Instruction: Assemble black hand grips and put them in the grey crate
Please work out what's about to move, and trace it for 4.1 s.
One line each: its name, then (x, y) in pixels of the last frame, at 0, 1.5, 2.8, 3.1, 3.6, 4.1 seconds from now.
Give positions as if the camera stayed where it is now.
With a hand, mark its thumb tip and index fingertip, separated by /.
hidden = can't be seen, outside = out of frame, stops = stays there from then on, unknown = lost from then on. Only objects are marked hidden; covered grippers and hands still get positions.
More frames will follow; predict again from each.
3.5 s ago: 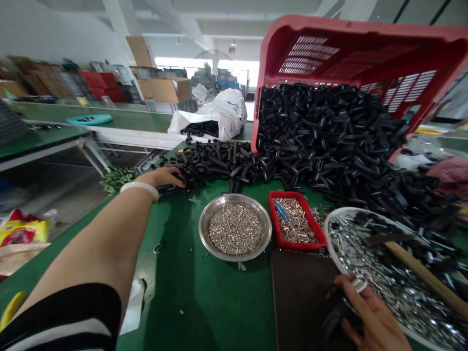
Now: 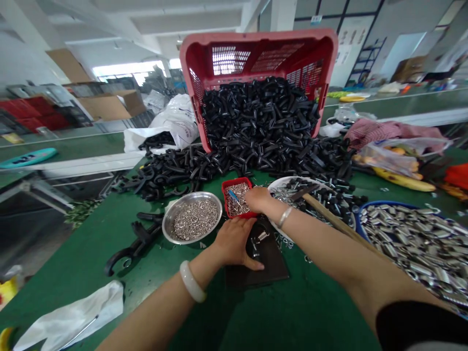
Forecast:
wooden-handled hammer: (339, 224) (339, 224) (339, 224) (339, 224) (339, 224) (362, 244)
left hand: (262, 268)/(255, 219) (245, 199)/(243, 199) (252, 236)/(254, 237) (253, 236)/(253, 237) (260, 273)/(255, 224) (267, 269)/(259, 221)
right hand: (245, 201)/(247, 200) (275, 230)/(273, 232) (275, 239)/(266, 231) (279, 243)/(266, 230) (280, 242)/(269, 228) (345, 236)/(342, 235)

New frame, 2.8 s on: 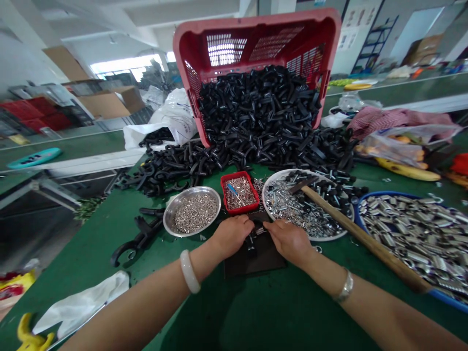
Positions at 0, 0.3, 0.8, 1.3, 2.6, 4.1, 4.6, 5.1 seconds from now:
black hand grip with spring: (251, 237) (252, 236) (250, 237) (253, 234) (253, 230) (233, 245) (233, 245) (242, 242)
left hand: (249, 229)/(251, 230) (250, 228)/(251, 229) (257, 264)/(252, 217) (263, 260)/(256, 214) (251, 222)/(249, 225) (199, 217)/(200, 217) (200, 213)/(200, 214) (240, 225)/(238, 226)
right hand: (272, 231)/(263, 224) (276, 235)/(263, 223) (277, 234)/(266, 220) (341, 227)/(338, 226) (265, 227)/(256, 222) unknown

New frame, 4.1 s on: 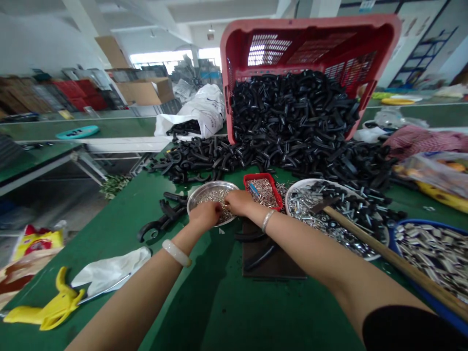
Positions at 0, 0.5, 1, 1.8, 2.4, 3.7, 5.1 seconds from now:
black hand grip with spring: (260, 246) (260, 246) (269, 244) (267, 244) (267, 244) (261, 245) (271, 245)
left hand: (222, 211)/(221, 211) (225, 207)/(223, 208) (263, 226)/(260, 226) (262, 227)/(261, 226) (263, 226)/(260, 226) (258, 224)/(259, 224) (271, 238)/(293, 229)

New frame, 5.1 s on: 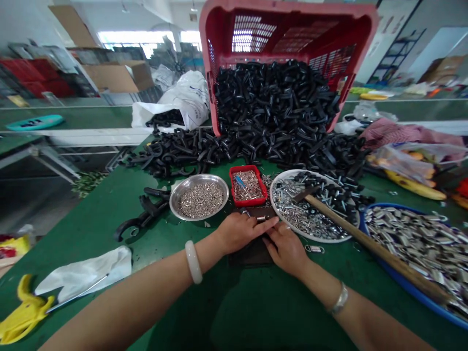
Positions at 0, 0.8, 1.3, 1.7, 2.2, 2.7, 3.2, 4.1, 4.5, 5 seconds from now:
left hand: (255, 228)/(275, 218) (249, 227)/(261, 218) (250, 222)/(255, 220) (249, 212)/(253, 212) (247, 216)/(249, 210) (212, 206)/(211, 203) (218, 193)/(216, 193) (255, 216)/(258, 215) (254, 223)/(268, 214) (257, 227)/(280, 223)
right hand: (267, 239)/(262, 228) (267, 239)/(260, 228) (268, 239)/(261, 228) (269, 238)/(262, 228) (257, 191)/(255, 193) (269, 220)/(265, 220) (275, 226)/(269, 223) stops

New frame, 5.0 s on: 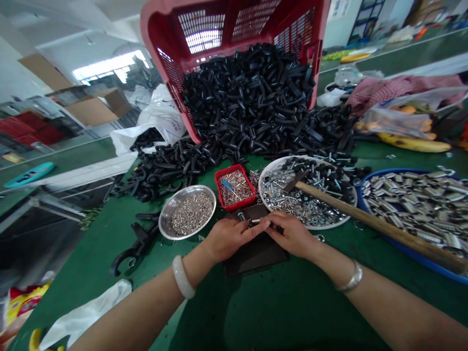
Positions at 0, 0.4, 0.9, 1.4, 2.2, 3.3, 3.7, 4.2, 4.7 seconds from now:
small blue-handled tool: (227, 184) (227, 184) (227, 184) (227, 184) (227, 184) (228, 184) (252, 192) (259, 206) (241, 204)
left hand: (246, 230)/(267, 222) (245, 225)/(255, 209) (245, 230)/(266, 221) (244, 234)/(265, 228) (246, 226)/(251, 224) (238, 222)/(242, 220) (235, 221)/(235, 220) stops
right hand: (267, 227)/(261, 226) (268, 228)/(260, 225) (268, 227)/(261, 226) (268, 227)/(260, 224) (268, 227)/(258, 223) (232, 192)/(231, 186) (245, 199)/(243, 198) (251, 215)/(251, 214) (242, 216)/(241, 211)

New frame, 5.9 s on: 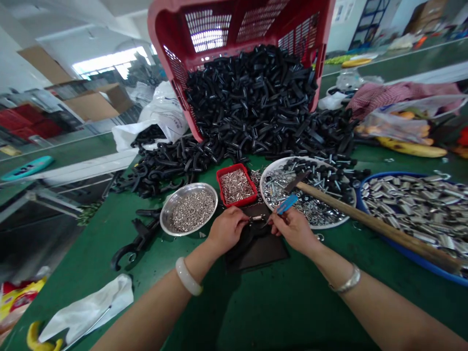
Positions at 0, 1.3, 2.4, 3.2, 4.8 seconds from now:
wooden-handled hammer: (366, 219) (366, 219) (309, 237) (308, 227) (354, 183)
black hand grip with spring: (250, 234) (249, 234) (248, 235) (248, 235) (164, 293)
small blue-handled tool: (285, 207) (237, 178) (232, 182) stops
left hand: (245, 221)/(249, 220) (244, 231)/(253, 221) (245, 251)/(253, 226) (245, 252)/(250, 227) (178, 284)/(169, 263)
right hand: (271, 215)/(273, 217) (240, 186)/(242, 186) (356, 282)/(334, 245) (353, 274)/(328, 236) (362, 193)/(361, 183)

